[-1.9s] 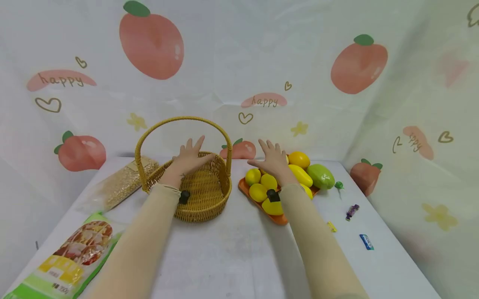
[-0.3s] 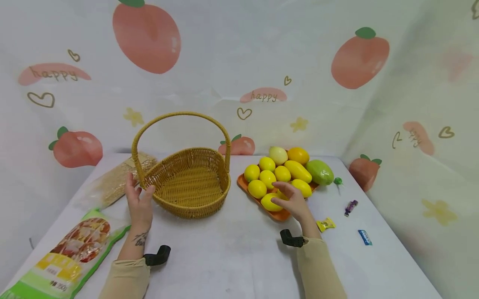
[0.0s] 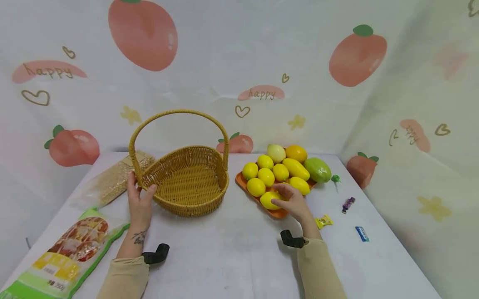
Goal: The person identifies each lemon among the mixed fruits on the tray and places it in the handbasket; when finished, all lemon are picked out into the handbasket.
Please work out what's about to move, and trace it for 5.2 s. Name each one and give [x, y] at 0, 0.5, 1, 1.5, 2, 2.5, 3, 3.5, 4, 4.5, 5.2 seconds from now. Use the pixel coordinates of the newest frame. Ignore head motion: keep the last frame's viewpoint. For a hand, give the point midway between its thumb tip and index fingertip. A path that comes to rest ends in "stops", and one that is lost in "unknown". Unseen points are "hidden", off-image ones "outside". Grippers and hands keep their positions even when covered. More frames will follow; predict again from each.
yellow lemon: [270, 200] [272, 201] [273, 200] [236, 188] [182, 168] [179, 185] stops
yellow lemon: [282, 189] [282, 189] [282, 189] [282, 189] [282, 189] [282, 189] [282, 189] [282, 189] [283, 195] [281, 197] [251, 195]
right hand: [270, 194] [268, 202] [267, 201] [230, 186] [179, 165] [177, 161] [223, 176] [279, 183] [279, 189] [275, 191] [245, 190]

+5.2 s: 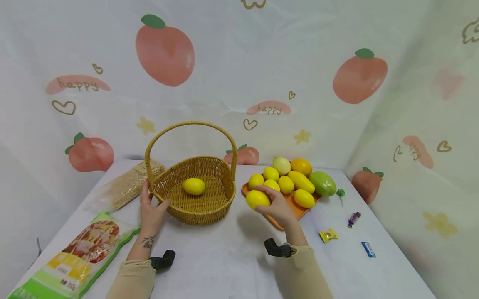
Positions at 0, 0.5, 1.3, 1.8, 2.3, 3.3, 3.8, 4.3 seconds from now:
yellow lemon: [257, 199] [217, 193] [211, 196] stops
yellow lemon: [304, 199] [304, 199] [304, 199] [304, 199] [304, 199] [299, 199] [295, 195] [259, 195]
right hand: [251, 198] [208, 192] [192, 172] [233, 180] [296, 184] [296, 196] [291, 193] [252, 194]

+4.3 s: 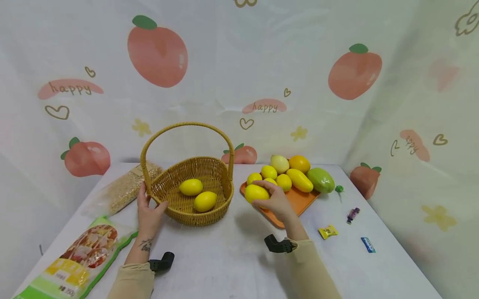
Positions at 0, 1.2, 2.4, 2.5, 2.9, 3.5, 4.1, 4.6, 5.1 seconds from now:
yellow lemon: [257, 194] [197, 185] [203, 193] stops
yellow lemon: [263, 199] [263, 199] [263, 199] [263, 199] [265, 200] [256, 192] [202, 170] [198, 169] [214, 180]
right hand: [250, 193] [193, 170] [259, 191] [258, 193] [260, 199] [249, 189] [194, 167] [191, 161] [218, 172]

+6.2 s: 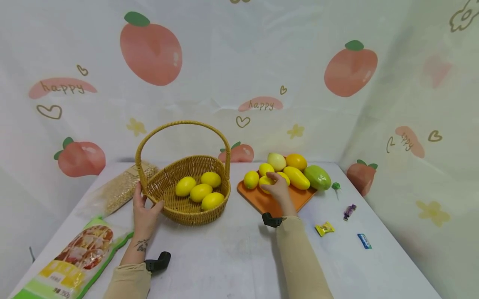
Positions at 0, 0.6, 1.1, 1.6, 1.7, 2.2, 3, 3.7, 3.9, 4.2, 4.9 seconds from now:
yellow lemon: [266, 184] [265, 185] [267, 186] [232, 189] [222, 188] [186, 202] [179, 199] stops
yellow lemon: [283, 179] [283, 179] [283, 179] [283, 179] [283, 179] [283, 179] [283, 179] [277, 183] [275, 184] [276, 183] [225, 188]
right hand: [262, 180] [263, 184] [265, 184] [230, 187] [220, 187] [187, 185] [273, 163] [276, 177] [274, 179] [274, 177] [219, 184]

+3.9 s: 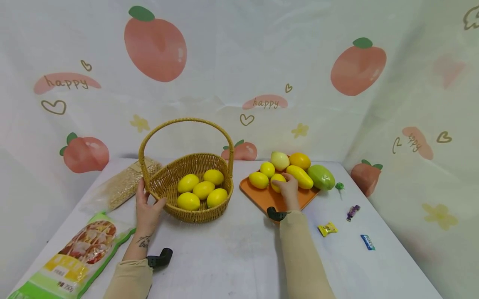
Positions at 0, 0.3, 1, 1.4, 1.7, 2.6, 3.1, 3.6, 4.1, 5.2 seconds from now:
yellow lemon: [278, 183] [280, 182] [227, 186] [204, 188] [197, 205] stops
yellow lemon: [259, 180] [259, 180] [259, 180] [259, 180] [259, 180] [256, 181] [256, 182] [256, 179] [217, 179] [192, 170]
right hand: [277, 178] [277, 177] [222, 182] [197, 184] [201, 180] [254, 175] [254, 180] [252, 178] [214, 177] [203, 164]

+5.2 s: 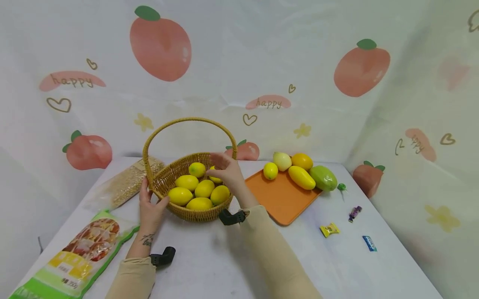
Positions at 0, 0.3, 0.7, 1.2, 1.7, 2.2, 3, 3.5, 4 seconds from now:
yellow lemon: [270, 171] [270, 171] [270, 171] [270, 169] [268, 171] [263, 166] [201, 166] [195, 168] [203, 173]
right hand: [206, 163] [238, 172] [266, 164] [267, 166] [264, 169] [259, 164] [195, 163] [198, 158] [219, 172]

